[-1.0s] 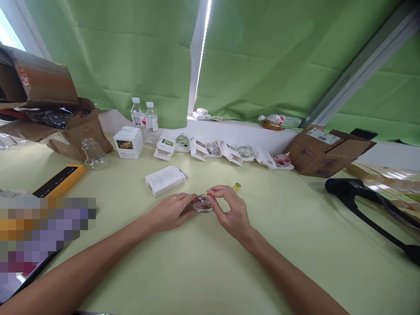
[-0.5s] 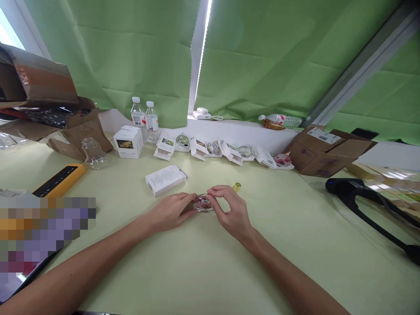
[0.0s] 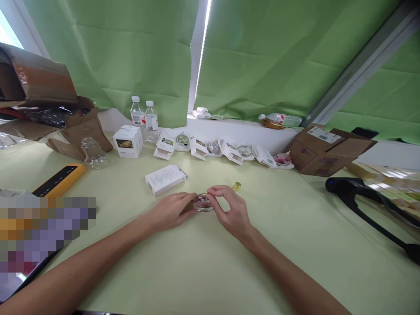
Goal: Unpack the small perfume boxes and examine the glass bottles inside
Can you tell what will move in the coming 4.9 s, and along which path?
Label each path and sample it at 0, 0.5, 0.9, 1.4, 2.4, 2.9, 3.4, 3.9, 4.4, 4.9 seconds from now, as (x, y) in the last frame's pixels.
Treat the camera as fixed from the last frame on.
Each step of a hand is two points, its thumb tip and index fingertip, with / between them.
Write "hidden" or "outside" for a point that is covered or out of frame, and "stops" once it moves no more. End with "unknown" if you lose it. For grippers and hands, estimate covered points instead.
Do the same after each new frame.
right hand: (213, 198)/(211, 198) (213, 198)/(211, 199) (214, 197)/(212, 199) (213, 197)/(213, 199) (213, 196)/(213, 198) (213, 196)/(213, 199) (213, 196)/(212, 197) (213, 196)/(211, 195) (217, 195)/(212, 193) (218, 190)/(215, 185)

